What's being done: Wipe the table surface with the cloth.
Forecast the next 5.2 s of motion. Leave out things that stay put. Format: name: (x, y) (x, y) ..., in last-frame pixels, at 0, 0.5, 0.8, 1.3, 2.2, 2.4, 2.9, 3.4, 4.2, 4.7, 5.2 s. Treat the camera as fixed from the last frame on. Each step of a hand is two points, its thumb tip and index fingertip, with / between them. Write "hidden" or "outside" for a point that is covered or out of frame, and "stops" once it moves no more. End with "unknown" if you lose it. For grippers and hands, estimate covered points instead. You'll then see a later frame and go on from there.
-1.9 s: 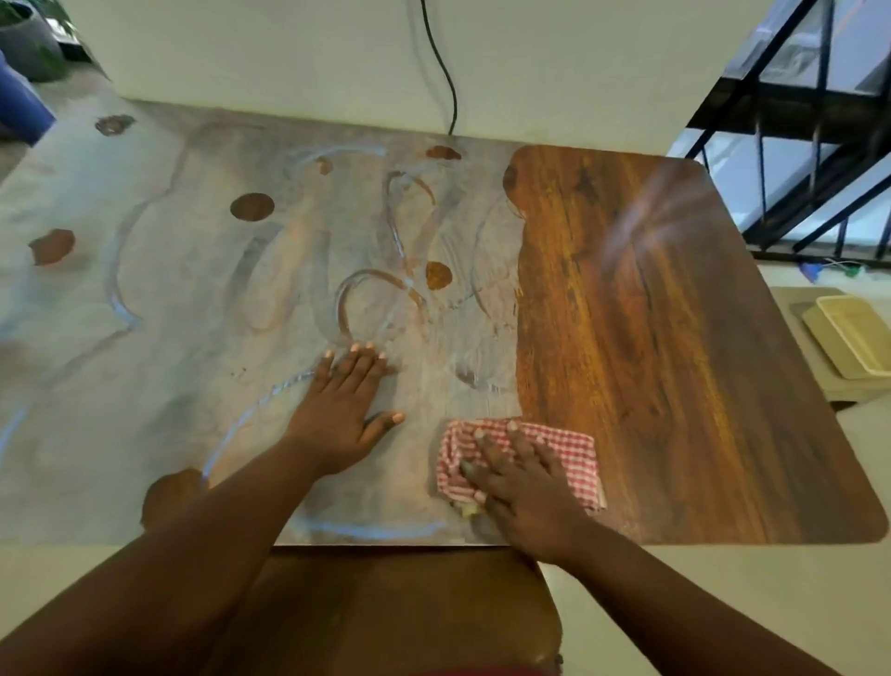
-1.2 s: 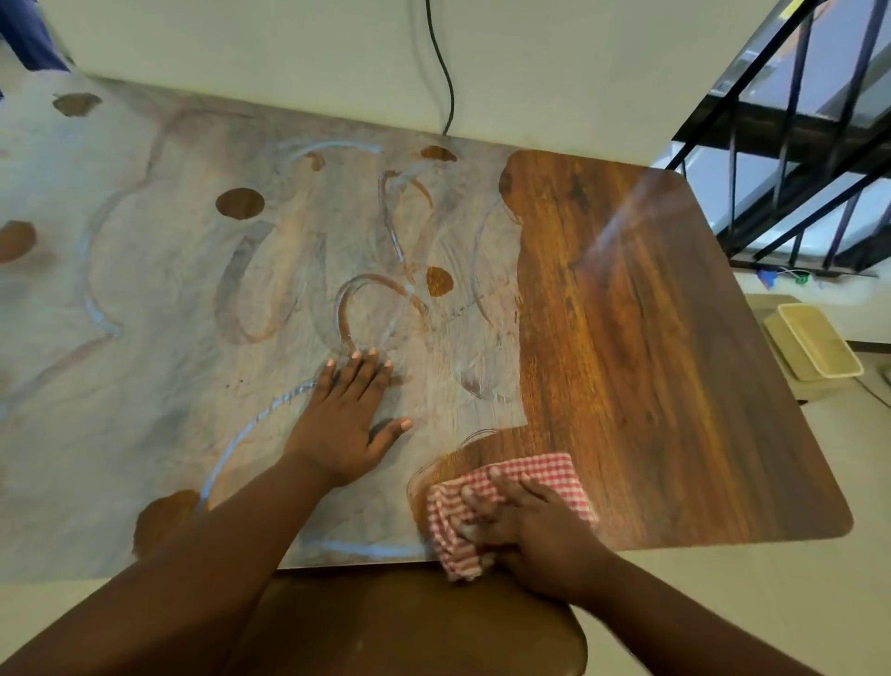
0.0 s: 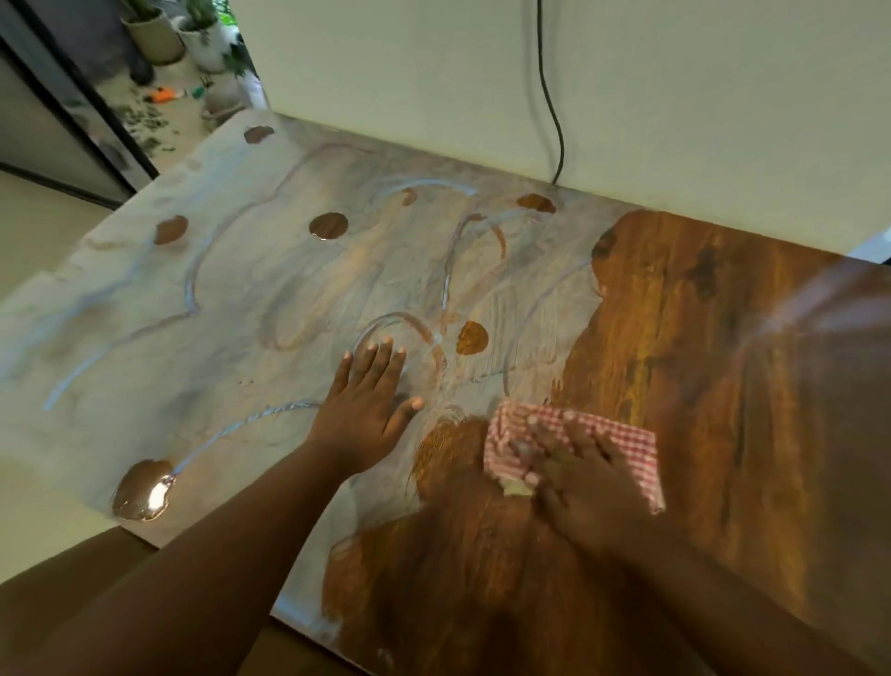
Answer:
red and white checkered cloth: (571, 452) (568, 391) (521, 328) (548, 272) (595, 204) (588, 205) (515, 192) (537, 192) (487, 234) (467, 281) (439, 323)
left hand: (418, 397)/(397, 343) (436, 329)/(423, 291) (451, 281)/(439, 251) (481, 257)/(470, 229) (487, 253)/(477, 229) (486, 254)/(475, 230) (491, 257)/(474, 225) (491, 258)/(471, 222) (471, 246)/(444, 208) (430, 320)/(397, 263) (388, 359)/(349, 296)
right hand: (537, 473)/(518, 429) (539, 418)/(513, 384) (481, 349)/(470, 317) (506, 283)/(501, 257) (560, 206)/(558, 187) (557, 211)/(551, 192) (484, 197)/(480, 179) (507, 197)/(502, 180) (439, 262)/(436, 232) (432, 301)/(419, 275) (403, 347)/(392, 316)

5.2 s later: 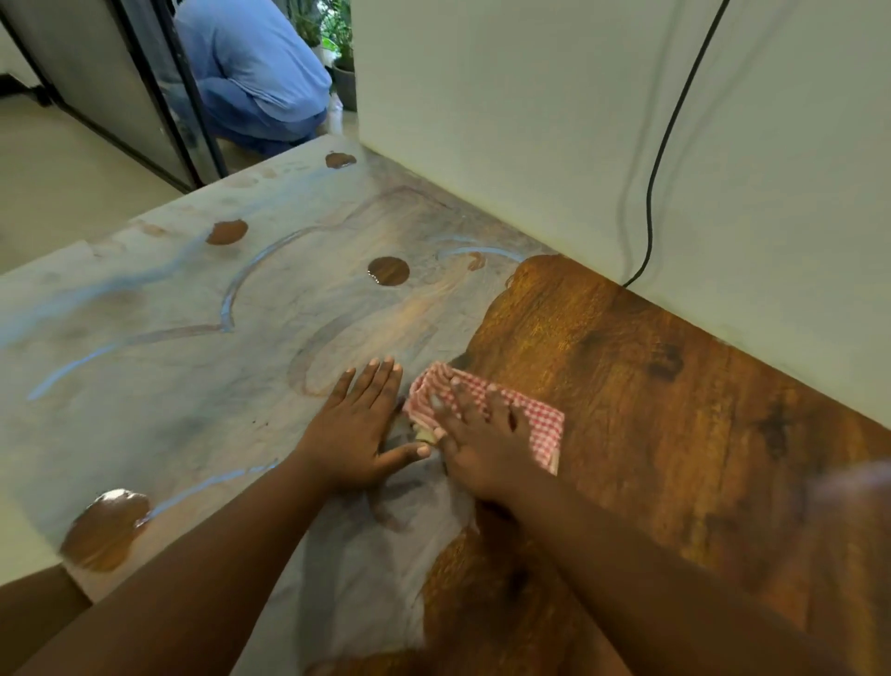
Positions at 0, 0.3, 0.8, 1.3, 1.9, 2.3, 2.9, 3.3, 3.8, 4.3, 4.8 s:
red and white checkered cloth: (484, 413) (531, 430) (481, 594) (328, 638) outside outside outside (218, 648) (202, 627) (208, 608) (181, 620)
left hand: (426, 447)/(398, 361) (382, 504)/(364, 399) (357, 546)/(348, 430) (311, 521)/(340, 419) (333, 521)/(362, 432) (331, 528)/(357, 434) (332, 533)/(357, 432) (222, 480)/(256, 397) (172, 417)/(223, 358) (171, 402)/(222, 352) (172, 404)/(222, 352)
right hand: (439, 429)/(435, 390) (492, 441)/(482, 398) (435, 626)/(417, 569) (258, 666)/(260, 594) outside outside outside (110, 658)/(145, 602) (142, 579)/(182, 551) (161, 587)/(198, 555) (120, 610)/(163, 572)

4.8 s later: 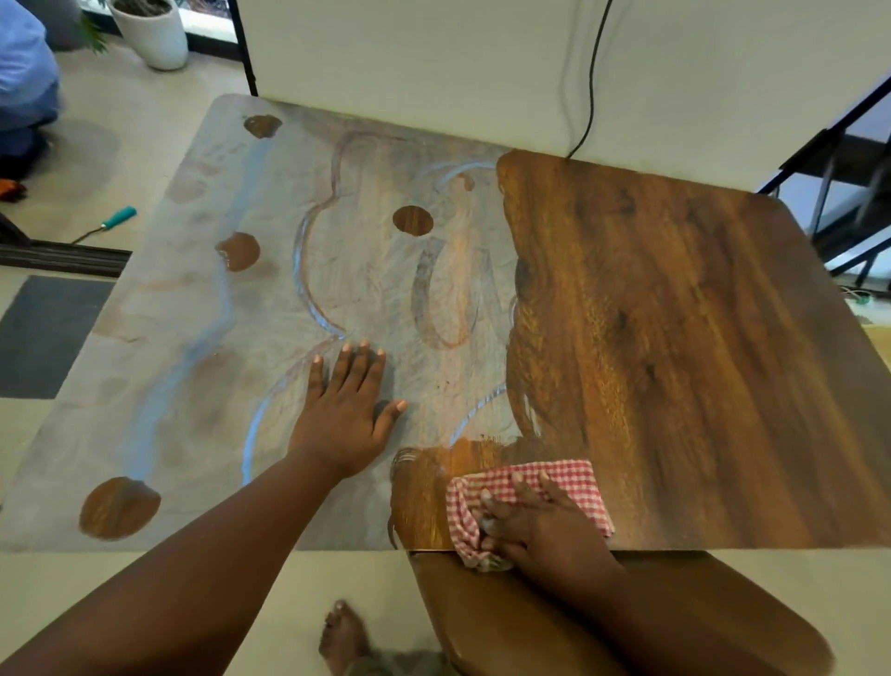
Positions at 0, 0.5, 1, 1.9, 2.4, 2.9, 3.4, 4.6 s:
red and white checkered cloth: (526, 507) (500, 438) (518, 401) (499, 409) (474, 339) (483, 287) (502, 260) (485, 231)
left hand: (399, 398)/(375, 347) (397, 395)/(378, 348) (403, 401)/(377, 353) (389, 266)/(364, 225) (386, 260)/(365, 222) (386, 260)/(366, 219) stops
right hand: (487, 532)/(470, 505) (453, 455)/(441, 429) (472, 404)/(459, 380) (465, 427)/(458, 405) (436, 350)/(430, 334) (445, 287)/(442, 271) (462, 252)/(463, 239) (449, 230)/(449, 217)

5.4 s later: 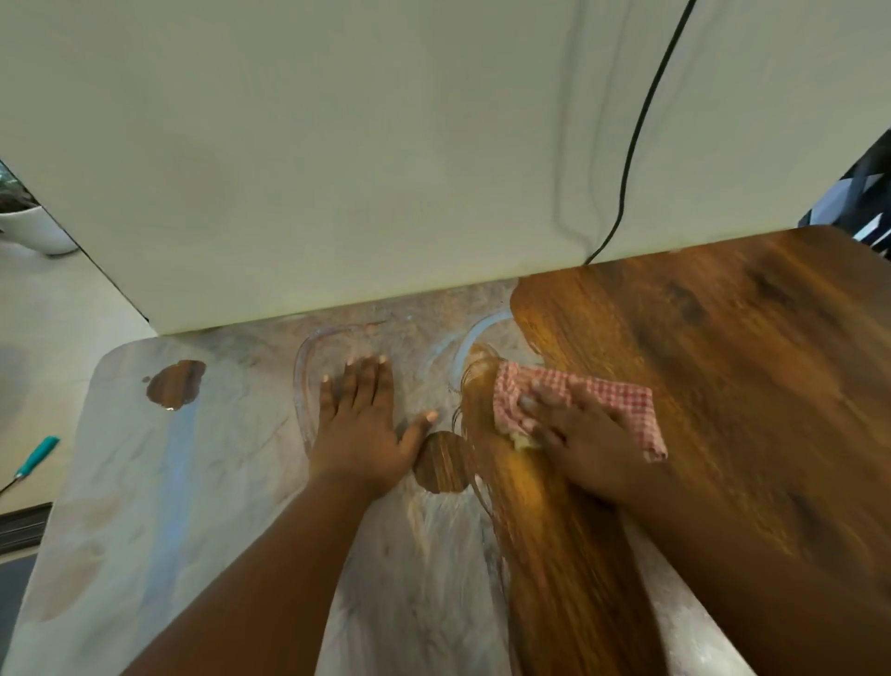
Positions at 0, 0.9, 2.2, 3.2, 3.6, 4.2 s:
red and white checkered cloth: (578, 408) (503, 315) (451, 335) (499, 402) (507, 555) outside
left hand: (430, 410)/(378, 352) (421, 408)/(378, 353) (427, 405)/(372, 353) (412, 467)/(348, 386) (401, 574)/(348, 475) (412, 570)/(351, 471)
right hand: (530, 420)/(514, 391) (465, 324)/(453, 305) (412, 350)/(398, 326) (454, 423)/(437, 391) (455, 609)/(426, 547) outside

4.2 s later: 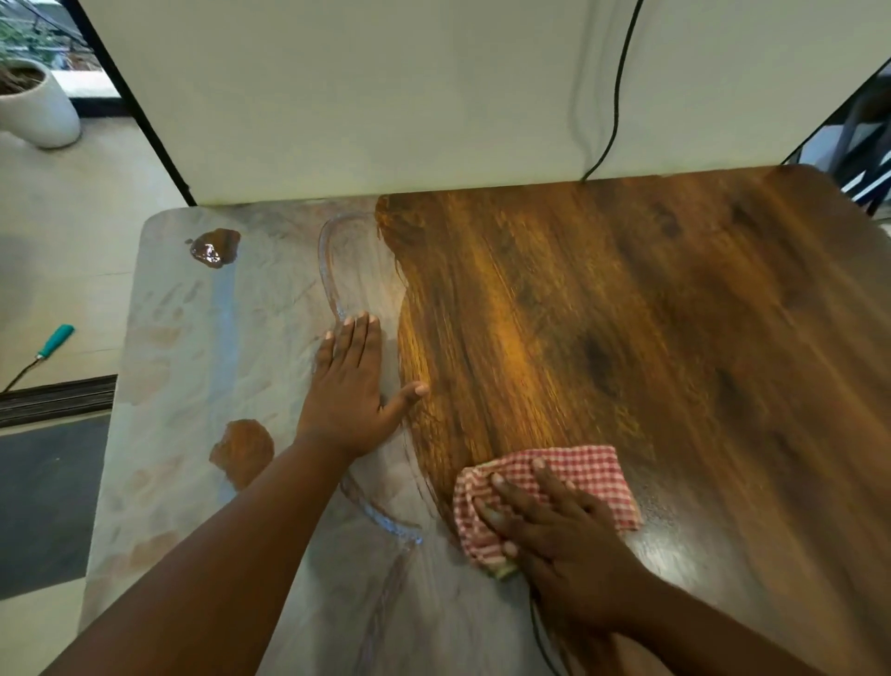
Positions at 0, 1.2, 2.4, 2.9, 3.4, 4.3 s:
red and white checkered cloth: (544, 500) outside outside outside outside outside
left hand: (421, 379)/(372, 316) (421, 579)/(365, 478) (367, 667)/(318, 543) (368, 670)/(319, 544) (364, 659)/(320, 542) (359, 664)/(319, 546)
right hand: (510, 543)/(481, 500) outside outside outside outside outside

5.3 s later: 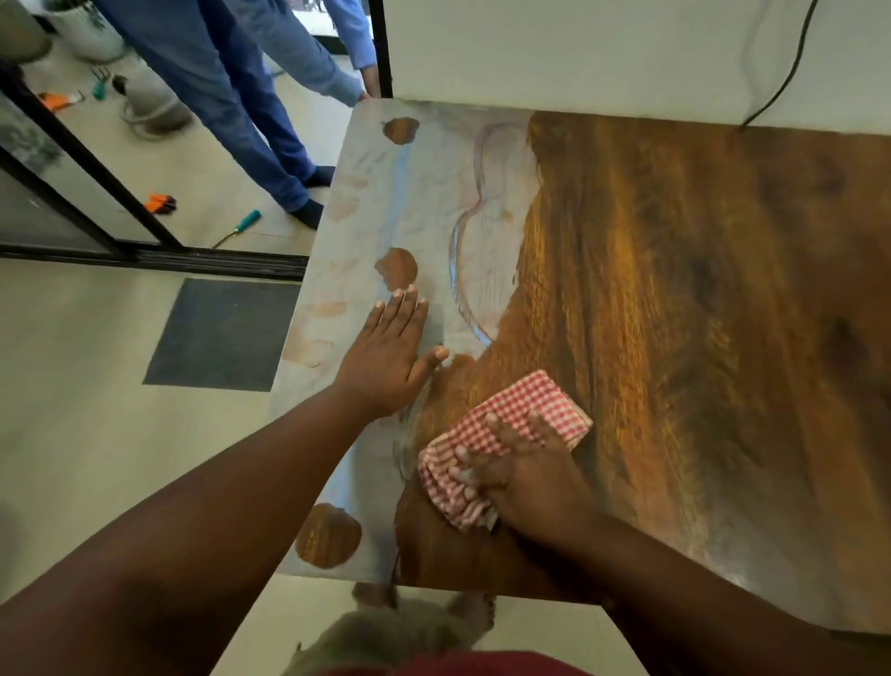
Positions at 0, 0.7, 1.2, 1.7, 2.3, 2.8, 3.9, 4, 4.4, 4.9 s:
red and white checkered cloth: (501, 446) (536, 337) (527, 340) (516, 351) (524, 299) (505, 192) (507, 188) (518, 170) (503, 183) (515, 128)
left hand: (443, 346)/(420, 294) (475, 276)/(456, 231) (405, 258)/(397, 217) (407, 246)/(391, 210) (409, 248)/(392, 207) (417, 291)/(397, 209) stops
right hand: (476, 475)/(454, 455) (496, 348)/(490, 327) (495, 353)/(483, 332) (486, 379)/(474, 355) (491, 318)/(480, 296) (475, 196)/(466, 183) (481, 208)/(471, 194) (488, 183)/(479, 174) (474, 203)/(464, 190) (483, 138)/(480, 131)

